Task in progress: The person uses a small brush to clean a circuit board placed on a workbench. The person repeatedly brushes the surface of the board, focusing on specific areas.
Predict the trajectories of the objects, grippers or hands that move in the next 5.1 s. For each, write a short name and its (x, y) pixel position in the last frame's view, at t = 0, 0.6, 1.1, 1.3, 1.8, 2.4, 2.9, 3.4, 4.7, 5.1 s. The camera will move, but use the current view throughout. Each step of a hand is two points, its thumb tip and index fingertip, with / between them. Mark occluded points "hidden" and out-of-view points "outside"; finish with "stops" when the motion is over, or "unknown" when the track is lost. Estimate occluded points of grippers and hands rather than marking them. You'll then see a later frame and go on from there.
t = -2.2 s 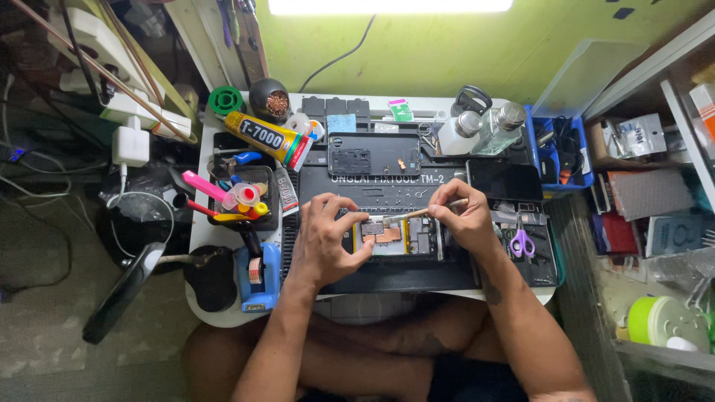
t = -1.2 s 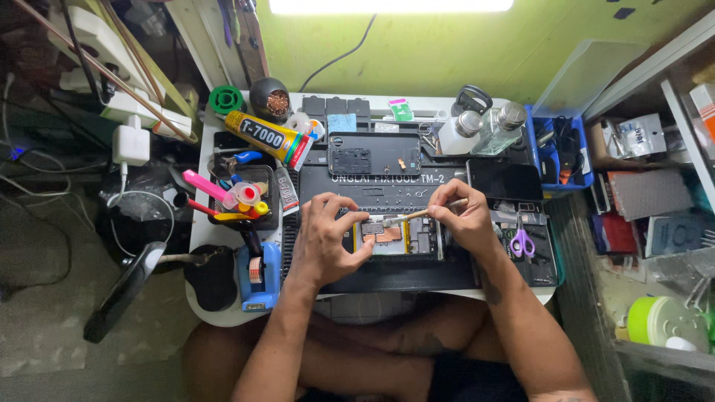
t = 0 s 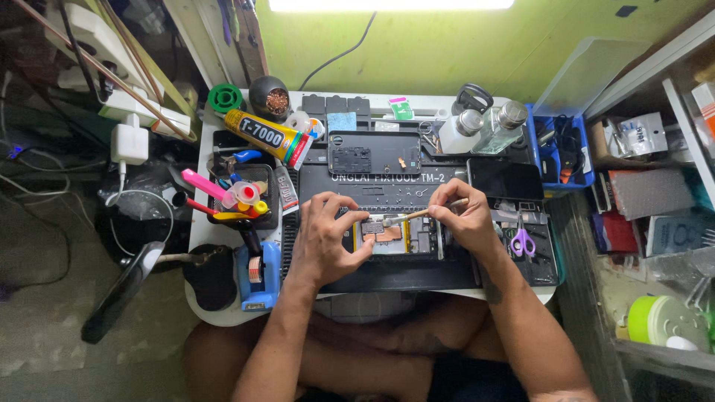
right hand: (428, 205)/(439, 207) (427, 207)/(439, 208) (427, 208)/(438, 210) (427, 208)/(438, 210) (425, 209)/(437, 210) (427, 208)/(437, 210) (426, 210)/(437, 212) (418, 215)/(424, 214) stops

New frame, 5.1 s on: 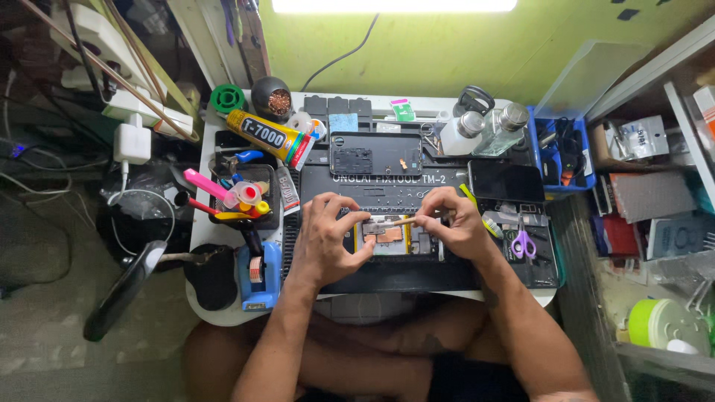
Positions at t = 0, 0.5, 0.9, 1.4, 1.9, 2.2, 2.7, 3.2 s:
right hand: (418, 217)/(425, 217) (420, 214)/(429, 214) (421, 214)/(430, 215) (422, 213)/(431, 214) stops

